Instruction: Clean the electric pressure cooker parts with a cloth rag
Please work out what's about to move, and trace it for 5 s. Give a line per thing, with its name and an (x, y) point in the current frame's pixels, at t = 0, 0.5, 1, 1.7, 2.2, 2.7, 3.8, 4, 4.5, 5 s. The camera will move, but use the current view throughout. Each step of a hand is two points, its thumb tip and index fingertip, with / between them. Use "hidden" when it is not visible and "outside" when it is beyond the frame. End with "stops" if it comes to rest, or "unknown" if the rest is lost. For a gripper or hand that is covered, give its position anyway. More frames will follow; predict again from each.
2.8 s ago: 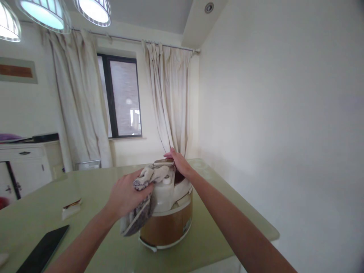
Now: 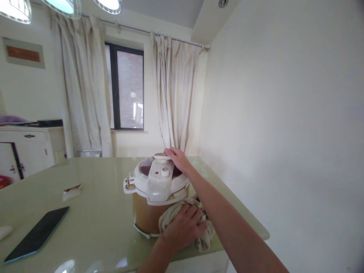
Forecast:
grey and white cloth rag: (191, 220) (169, 233) (103, 186) (146, 157) (143, 169) (144, 171) (148, 153) stops
left hand: (200, 226)/(200, 221) (166, 230)/(171, 232) (118, 186)/(112, 174) (153, 153)/(148, 150) (151, 158)/(146, 156) (153, 162)/(150, 156) (153, 153)/(146, 150) stops

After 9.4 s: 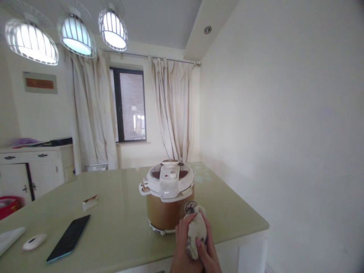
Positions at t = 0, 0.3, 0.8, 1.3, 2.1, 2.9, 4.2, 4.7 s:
grey and white cloth rag: (196, 227) (205, 187) (184, 167) (186, 162) (192, 168) (194, 182) (184, 160) (190, 176)
left hand: (197, 242)/(196, 214) (188, 199)/(185, 173) (169, 168)/(167, 160) (174, 167)/(166, 159) (171, 168)/(168, 160) (169, 168)/(167, 160) (166, 166)/(165, 161) (165, 167)/(165, 160)
right hand: (197, 237)/(197, 215) (206, 178)/(211, 167) (180, 165)/(175, 159) (179, 159)/(179, 157) (184, 160)/(185, 159) (180, 173)/(183, 162) (181, 159)/(182, 157) (182, 169)/(183, 164)

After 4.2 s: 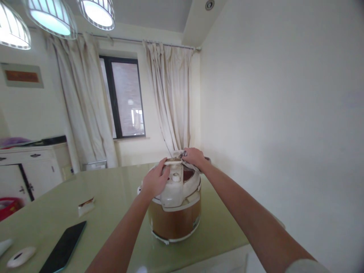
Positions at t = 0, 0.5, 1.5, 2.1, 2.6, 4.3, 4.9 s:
grey and white cloth rag: (188, 158) (196, 177) (191, 163) (193, 166) (197, 183) (195, 169) (192, 162)
left hand: (167, 167)/(167, 160) (167, 167)/(166, 159) (167, 167)/(166, 159) (172, 168)/(165, 159) (175, 170)/(164, 158) unknown
right hand: (184, 157)/(185, 155) (186, 169)/(187, 163) (186, 159)/(187, 157) (187, 163)/(188, 159) (186, 171)/(187, 165) (185, 163)/(187, 160) (187, 157)/(189, 155)

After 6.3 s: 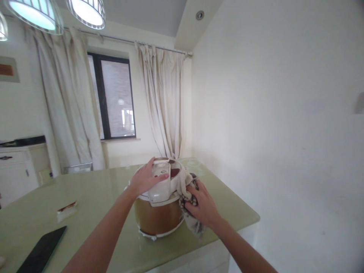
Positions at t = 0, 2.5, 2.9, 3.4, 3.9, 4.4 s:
grey and white cloth rag: (189, 199) (136, 217) (148, 166) (145, 157) (122, 181) (149, 167)
left hand: (166, 173)/(153, 158) (131, 220)/(107, 206) (145, 168)/(141, 163) (147, 162)/(143, 161) (132, 174)/(132, 178) (147, 168)/(148, 166)
right hand: (185, 206)/(179, 192) (134, 244)/(136, 221) (159, 150)/(157, 152) (154, 153)/(154, 159) (154, 153)/(157, 160) (158, 148)/(156, 156)

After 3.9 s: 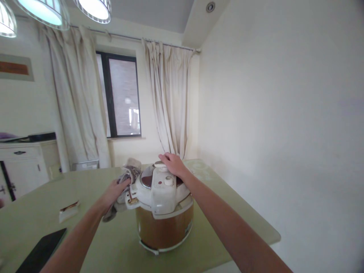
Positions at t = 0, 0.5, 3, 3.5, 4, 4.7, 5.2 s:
grey and white cloth rag: (124, 184) (153, 169) hidden hidden (142, 210) (150, 159) (140, 190)
left hand: (135, 177)/(135, 181) (151, 171)/(152, 168) unknown
right hand: (158, 155)/(161, 162) (163, 149)/(160, 158) (154, 164)/(157, 164) (154, 164)/(156, 163) (156, 159)/(156, 164) (158, 155)/(162, 163) (155, 158)/(159, 154)

